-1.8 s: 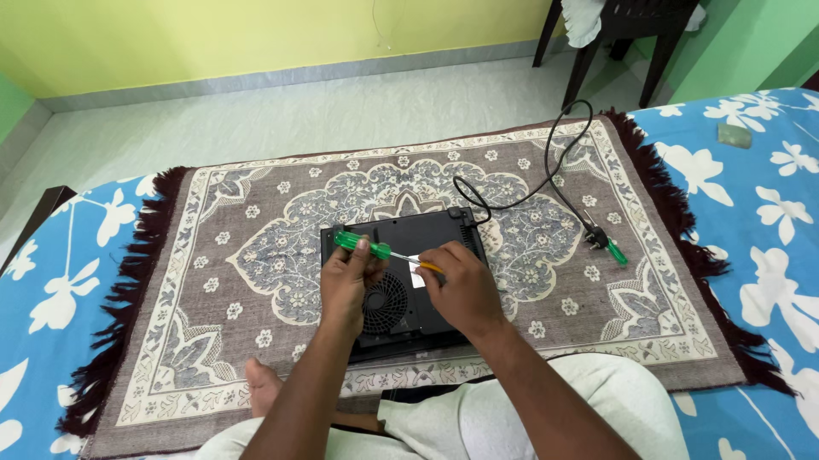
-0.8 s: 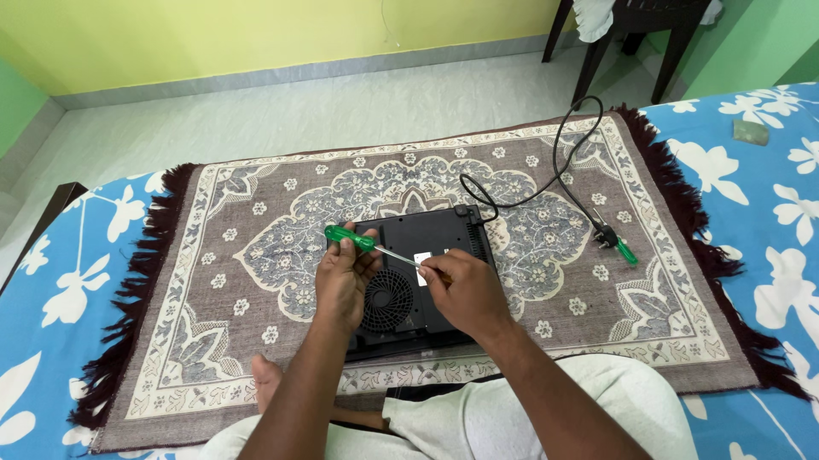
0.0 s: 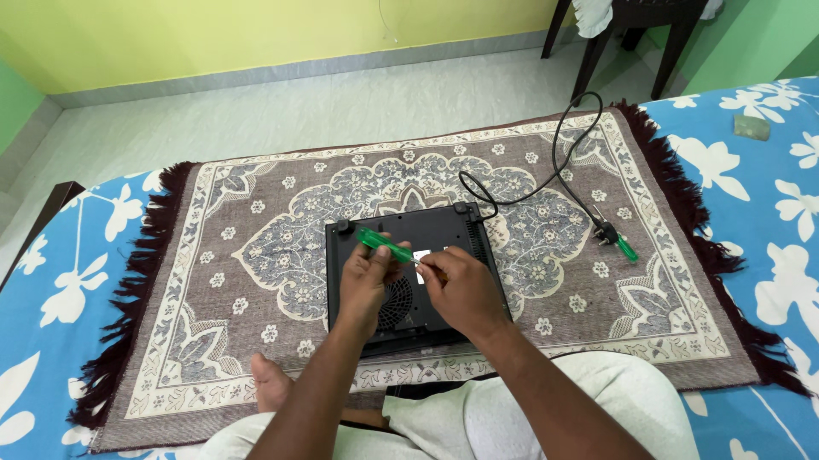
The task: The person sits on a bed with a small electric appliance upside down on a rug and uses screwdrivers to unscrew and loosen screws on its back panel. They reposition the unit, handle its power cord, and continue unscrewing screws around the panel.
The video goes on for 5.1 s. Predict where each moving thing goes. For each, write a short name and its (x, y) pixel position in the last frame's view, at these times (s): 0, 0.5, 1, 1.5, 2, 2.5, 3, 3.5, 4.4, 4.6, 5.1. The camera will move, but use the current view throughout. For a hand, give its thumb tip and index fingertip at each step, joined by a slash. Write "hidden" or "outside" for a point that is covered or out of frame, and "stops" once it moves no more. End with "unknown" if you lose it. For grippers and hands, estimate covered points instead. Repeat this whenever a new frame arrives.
green-handled screwdriver with yellow shaft: (394, 250) (404, 255) (460, 240) (512, 266) (513, 266) (510, 268) (507, 268) (507, 270) (504, 305) (503, 300) (502, 277)
left hand: (385, 246)/(390, 236) (391, 246)/(394, 237) (436, 267)/(434, 243) (440, 281)/(438, 262) (437, 283)/(436, 264) (439, 284)/(437, 265) (437, 281)/(439, 266) (438, 282)/(438, 268) (519, 284)/(533, 267) (510, 284)/(518, 270) (537, 285)/(496, 276)
right hand: (420, 269)/(423, 264) (418, 271)/(422, 264) (460, 260)/(455, 245) (502, 276)/(498, 267) (501, 275)/(497, 267) (499, 279)/(496, 270) (497, 279)/(493, 270) (496, 282)/(492, 272) (500, 295)/(487, 288) (499, 297)/(485, 274) (502, 301)/(505, 284)

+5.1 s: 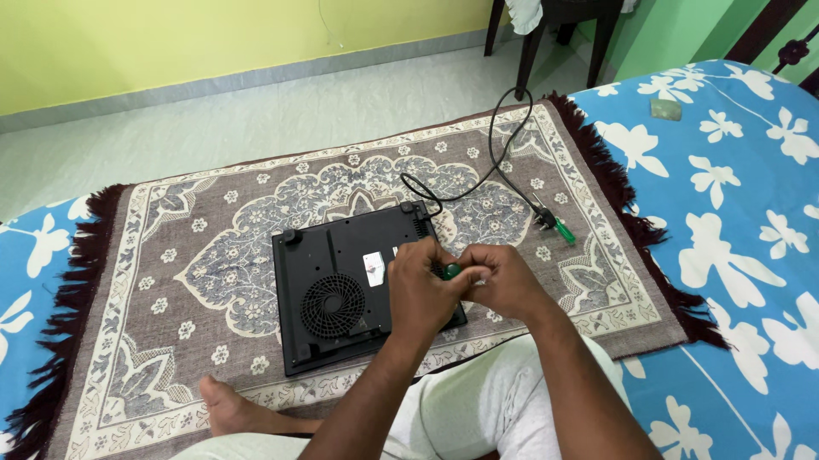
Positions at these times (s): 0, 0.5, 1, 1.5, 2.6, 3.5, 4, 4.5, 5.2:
green-handled screwdriver with yellow shaft: (452, 271) (456, 279) (479, 258) hidden (456, 289) (452, 274) (458, 270) (452, 270) (454, 279)
left hand: (484, 274)/(445, 270) (452, 270)/(470, 251) (483, 264)/(483, 246) (468, 265)/(482, 243) (461, 259)/(477, 243) (458, 265)/(470, 247) (478, 278)/(451, 262) (468, 276)/(457, 253) (459, 265)/(464, 248)
right hand: (455, 294)/(457, 277) (466, 281)/(447, 271) (460, 272)/(472, 259) (465, 284)/(456, 265) (460, 278)/(454, 260) (459, 280)/(445, 258) (448, 282)/(455, 268) (455, 292)/(442, 261) (455, 274)/(447, 261)

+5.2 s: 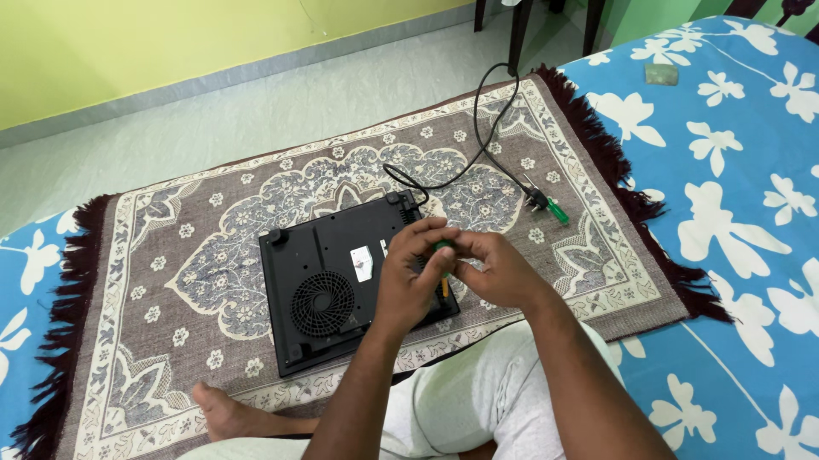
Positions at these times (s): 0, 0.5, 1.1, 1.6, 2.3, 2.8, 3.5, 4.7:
left hand: (448, 255)/(452, 236) (448, 258)/(456, 236) (467, 263)/(430, 255) (453, 260)/(441, 244) (452, 259)/(438, 242) (444, 263)/(455, 237) (463, 260)/(445, 240) (462, 268)/(449, 243)
right hand: (446, 264)/(437, 251) (446, 270)/(433, 249) (438, 284)/(440, 259) (440, 281)/(428, 250) (445, 272)/(427, 249) (445, 276)/(437, 268) (450, 273)/(435, 261) (437, 289)/(431, 252)

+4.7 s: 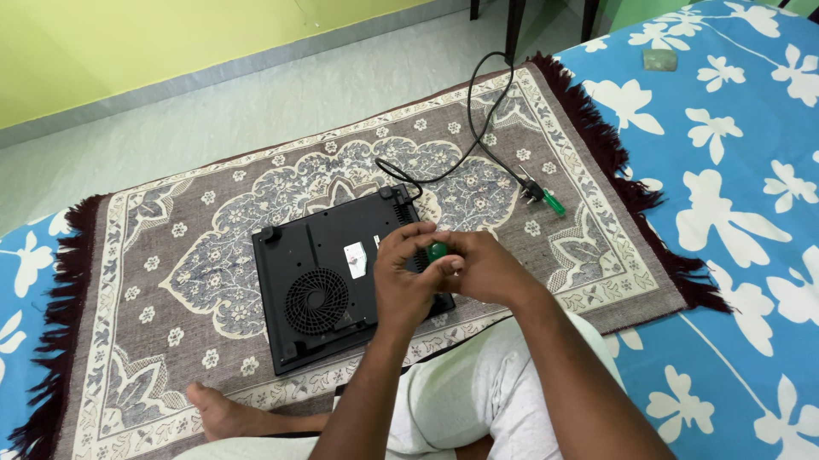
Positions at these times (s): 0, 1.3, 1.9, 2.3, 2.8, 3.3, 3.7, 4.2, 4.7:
left hand: (457, 263)/(444, 238) (439, 257)/(436, 241) (434, 251)/(439, 225) (460, 259)/(436, 244) (433, 263)/(441, 241) (450, 262)/(437, 236) (457, 265)/(445, 242) (435, 248)/(445, 233) (458, 262)/(426, 255)
right hand: (433, 284)/(426, 247) (438, 280)/(434, 271) (448, 267)/(431, 246) (439, 278)/(448, 258) (445, 277)/(432, 270) (439, 273)/(438, 265) (445, 268)/(432, 250) (439, 268)/(426, 250) (440, 289)/(422, 264)

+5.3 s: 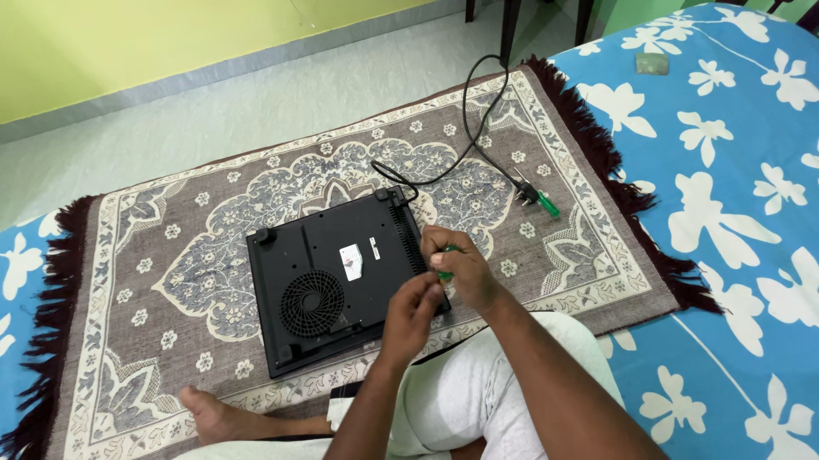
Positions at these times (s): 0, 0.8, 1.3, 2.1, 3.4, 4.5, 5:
green-handled screwdriver with yellow shaft: (445, 270) (435, 266) (429, 271) (432, 271) (434, 261) (427, 263) (440, 259)
left hand: (440, 286)/(445, 275) (438, 290)/(439, 279) (442, 295)/(431, 288) (445, 296)/(445, 283) (447, 294)/(439, 288) (452, 294)/(430, 293) (452, 294)/(440, 288)
right hand: (435, 257)/(443, 264) (441, 245)/(418, 238) (424, 270)/(408, 248) (432, 257)/(411, 249) (423, 263)/(423, 232) (425, 265)/(423, 248) (424, 271)/(424, 246)

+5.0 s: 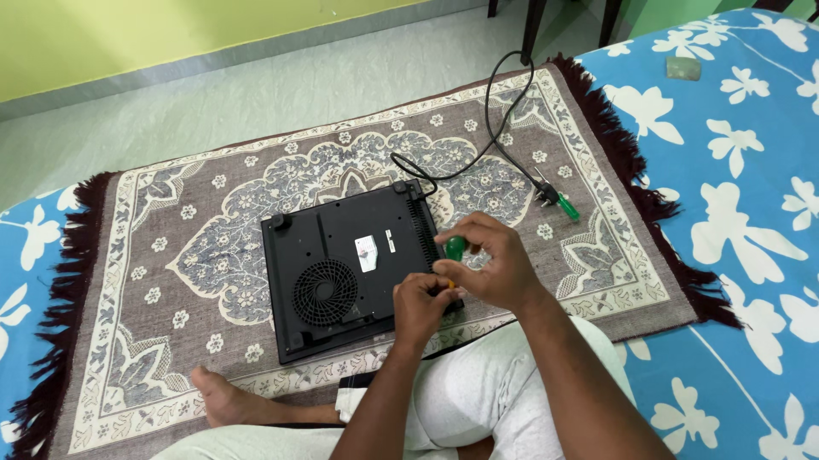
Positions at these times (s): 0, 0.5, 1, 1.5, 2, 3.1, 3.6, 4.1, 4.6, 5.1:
green-handled screwdriver with yellow shaft: (454, 256) (455, 255) (456, 256) (458, 253) (440, 263) (480, 225) (499, 228) (479, 219) stops
small green screwdriver: (566, 207) (566, 207) (566, 207) (566, 207) (566, 207) (566, 207) (566, 207) (566, 207) (554, 186) (438, 267)
left hand: (462, 292)/(451, 285) (451, 289)/(456, 276) (455, 291)/(450, 282) (453, 290)/(451, 279) (451, 292)/(454, 282) (438, 281)/(446, 268) (424, 297)/(429, 285) (438, 308)/(429, 281) (443, 304)/(433, 280) (445, 301)/(437, 277)
right hand: (439, 267)/(440, 242) (459, 251)/(448, 228) (440, 264)/(431, 224) (442, 250)/(446, 234) (437, 258)/(432, 241) (505, 180)/(483, 185) (530, 189)/(521, 191) (534, 187)/(532, 180) (562, 188)/(563, 188) (477, 249)/(476, 254)

